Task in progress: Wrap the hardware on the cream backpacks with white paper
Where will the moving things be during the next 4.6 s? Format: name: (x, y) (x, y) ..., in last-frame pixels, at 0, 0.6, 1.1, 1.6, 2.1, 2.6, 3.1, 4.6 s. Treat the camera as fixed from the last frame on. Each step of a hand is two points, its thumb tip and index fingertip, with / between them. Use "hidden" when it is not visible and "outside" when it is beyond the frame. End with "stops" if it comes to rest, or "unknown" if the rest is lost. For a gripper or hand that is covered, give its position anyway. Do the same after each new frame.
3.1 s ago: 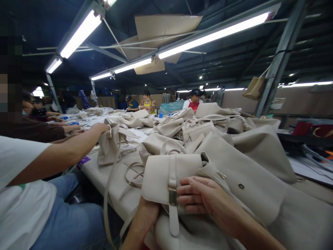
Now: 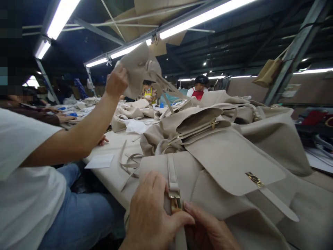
cream backpack with gold buckle: (182, 205) (183, 207) (184, 206) (187, 207) (187, 209) (188, 210) stops
left hand: (180, 208)/(167, 198) (171, 202)/(165, 200) (173, 214)/(183, 204) (166, 215)/(183, 212) (164, 199)/(177, 196) (170, 205)/(173, 221) (180, 207)/(180, 220) (168, 204)/(183, 199)
right hand: (185, 204)/(172, 204) (185, 201)/(172, 201) (186, 199)/(174, 199) (186, 201)/(175, 204) (185, 201)/(174, 202) (189, 207)/(176, 208) (191, 207)/(178, 213) (190, 207)/(178, 210)

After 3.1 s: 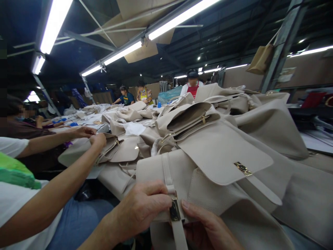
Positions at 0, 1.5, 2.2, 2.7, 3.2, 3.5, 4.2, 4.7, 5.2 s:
cream backpack with gold buckle: (180, 206) (180, 206) (181, 210) (179, 214) (184, 208) (182, 206) (184, 214) (182, 210) (181, 214)
left hand: (169, 202)/(171, 214) (158, 201)/(172, 194) (152, 196)/(157, 202) (171, 219)/(169, 218) (181, 205)/(166, 207) (178, 206)/(168, 207) (178, 205)/(167, 206) (180, 201)/(164, 198) (175, 203)/(164, 200)
right hand: (181, 202)/(171, 209) (179, 201)/(170, 205) (179, 202)/(170, 205) (178, 205)/(164, 206) (188, 202)/(170, 204) (187, 199)/(168, 201) (186, 198)/(168, 202) (183, 194)/(169, 200) (181, 197)/(168, 201)

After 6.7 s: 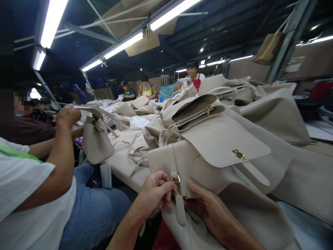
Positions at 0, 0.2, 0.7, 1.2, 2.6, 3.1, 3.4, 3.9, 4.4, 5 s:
cream backpack with gold buckle: (188, 196) (188, 196) (189, 194) (186, 195) (172, 177) (174, 180) (176, 181) (179, 185) (178, 181) (191, 174)
right hand: (184, 179)/(174, 186) (184, 178)/(174, 183) (181, 167)/(175, 171) (175, 167)/(169, 165) (158, 168)/(156, 154) (161, 162)/(165, 160) unknown

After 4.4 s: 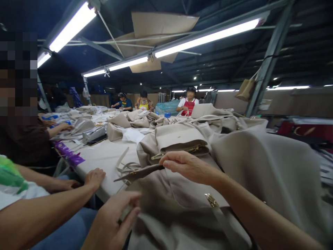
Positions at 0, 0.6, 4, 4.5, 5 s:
cream backpack with gold buckle: (174, 208) (185, 200) hidden outside outside
left hand: (134, 205)/(141, 201) (169, 185)/(178, 169) unknown
right hand: (165, 164)/(164, 171) (225, 187)/(229, 193) unknown

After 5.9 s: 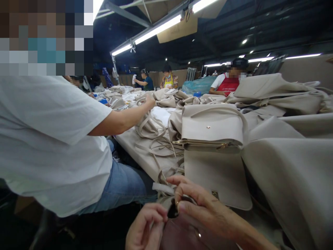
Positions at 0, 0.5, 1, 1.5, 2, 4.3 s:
cream backpack with gold buckle: (182, 228) (182, 230) (192, 235) (207, 244) (206, 239) (202, 231)
left hand: (159, 216)/(165, 218) (182, 225)/(182, 227) (192, 221)/(194, 233) (209, 220)/(212, 234) (209, 221)/(209, 233) (210, 215)/(209, 228)
right hand: (177, 205)/(177, 212) (177, 219)/(178, 229) (209, 224)/(205, 228) (225, 222)/(216, 226) (247, 211)/(246, 222) unknown

